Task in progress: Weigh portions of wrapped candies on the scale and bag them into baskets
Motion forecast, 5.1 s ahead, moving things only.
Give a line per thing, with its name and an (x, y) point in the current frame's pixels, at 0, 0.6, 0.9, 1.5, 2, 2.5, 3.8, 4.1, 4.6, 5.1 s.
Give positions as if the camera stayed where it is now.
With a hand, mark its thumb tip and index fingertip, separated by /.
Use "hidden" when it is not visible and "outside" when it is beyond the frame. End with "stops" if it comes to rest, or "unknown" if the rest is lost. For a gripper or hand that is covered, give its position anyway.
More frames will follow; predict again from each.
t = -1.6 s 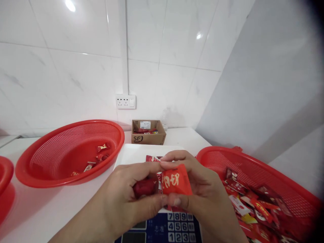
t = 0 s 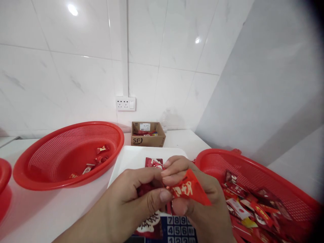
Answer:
small orange-red candy with gold lettering: (187, 189) (186, 194) (188, 198) (181, 186) (175, 178) (177, 192) (178, 182) (184, 176) (187, 185) (186, 185)
dark red candy packet with white label: (148, 220) (146, 224) (146, 226) (145, 219) (135, 189) (144, 209) hidden hidden hidden hidden
left hand: (172, 190)/(174, 191) (172, 188)/(163, 199) (174, 191)/(171, 198) (171, 182)/(162, 196) (158, 182)/(163, 180) (175, 216)/(173, 177) (166, 192)/(167, 186) (171, 194)/(173, 185) (168, 198)/(173, 190) (165, 202)/(173, 195)
right hand: (179, 214)/(170, 185) (180, 218)/(172, 187) (176, 219)/(169, 188) (181, 209)/(170, 183) (184, 177)/(183, 173) (185, 183)/(183, 180) (176, 206)/(173, 183) (180, 190)/(175, 175) (177, 192)/(177, 178) (177, 194)/(176, 181)

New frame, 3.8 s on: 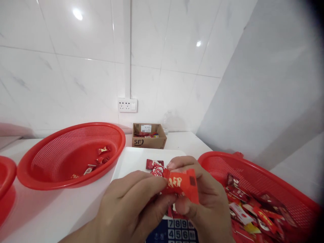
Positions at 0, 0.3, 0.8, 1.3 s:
small orange-red candy with gold lettering: (180, 184) (185, 178) (188, 187) (187, 187)
left hand: (168, 193)/(169, 187) (172, 196)/(174, 187) (170, 199)/(174, 192) (167, 203)/(175, 197)
right hand: (178, 207)/(175, 185) (182, 191)/(176, 177) (178, 193)/(179, 180) (179, 196)/(178, 183)

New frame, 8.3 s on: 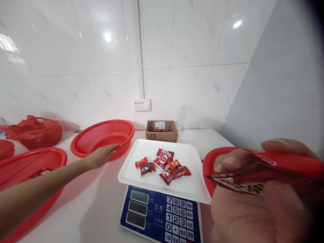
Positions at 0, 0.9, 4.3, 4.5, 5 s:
small orange-red candy with gold lettering: (286, 162) (295, 169) (229, 143) (173, 136) (152, 163)
dark red candy packet with white label: (256, 179) (251, 182) (213, 160) (177, 150) (157, 169)
bunch of red and maroon wrapped candies: (168, 166) (168, 166) hidden (108, 145) (108, 145)
left hand: (117, 150)/(120, 145) (146, 155)/(144, 151) unknown

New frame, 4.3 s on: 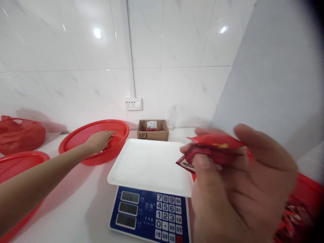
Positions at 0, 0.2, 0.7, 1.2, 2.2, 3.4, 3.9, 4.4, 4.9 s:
small orange-red candy with gold lettering: (217, 141) (165, 136) (144, 163) (143, 154) stops
dark red candy packet with white label: (202, 159) (169, 150) (149, 169) (153, 164) stops
red candy packet with yellow lettering: hidden hidden hidden hidden hidden (148, 166) (145, 162) (146, 172) (148, 174)
red candy packet: hidden hidden hidden hidden hidden (160, 160) (173, 164) (166, 169) (163, 164)
right hand: (201, 155)/(235, 124) (164, 150)/(164, 126) (151, 157)/(143, 143) (152, 161)/(148, 149) (229, 212)/(214, 198) (164, 161)/(164, 155) (169, 166)/(175, 155) (164, 180)/(162, 166) (159, 174)/(154, 164)

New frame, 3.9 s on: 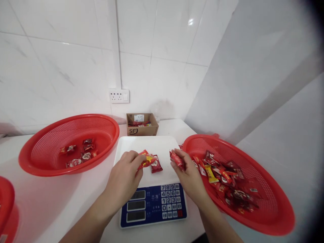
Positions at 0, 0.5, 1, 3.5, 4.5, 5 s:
red candy packet with yellow lettering: (147, 161) (148, 170) (149, 171) (136, 161) stops
red candy packet: (177, 160) (168, 164) (165, 160) (171, 170) stops
left hand: (139, 167)/(146, 161) (141, 171)/(150, 170) (139, 177)/(155, 172) (151, 181)/(158, 173) (150, 184)/(159, 175) (150, 185)/(159, 175)
right hand: (172, 162)/(173, 151) (165, 173)/(160, 161) (161, 169)/(153, 160) unknown

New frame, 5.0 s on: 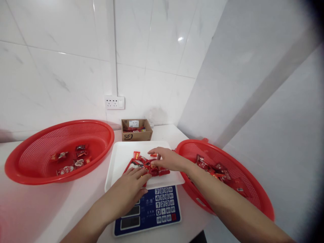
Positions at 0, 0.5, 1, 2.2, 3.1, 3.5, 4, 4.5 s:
red candy with cartoon face: hidden hidden hidden hidden (166, 171) (153, 183) (156, 192) (157, 197)
left hand: (145, 189)/(154, 179) (144, 190)/(153, 179) (143, 192)/(152, 179) (153, 185)/(150, 188) (156, 186)/(157, 180) (148, 176)/(147, 188) (146, 183)/(146, 199) (148, 187)/(146, 205)
right hand: (153, 164)/(147, 155) (144, 156)/(139, 151) (151, 156)/(147, 151) (199, 196)/(190, 195) (173, 168)/(171, 160) (154, 194)/(156, 174) (166, 188)/(164, 190) (152, 202)/(154, 185)

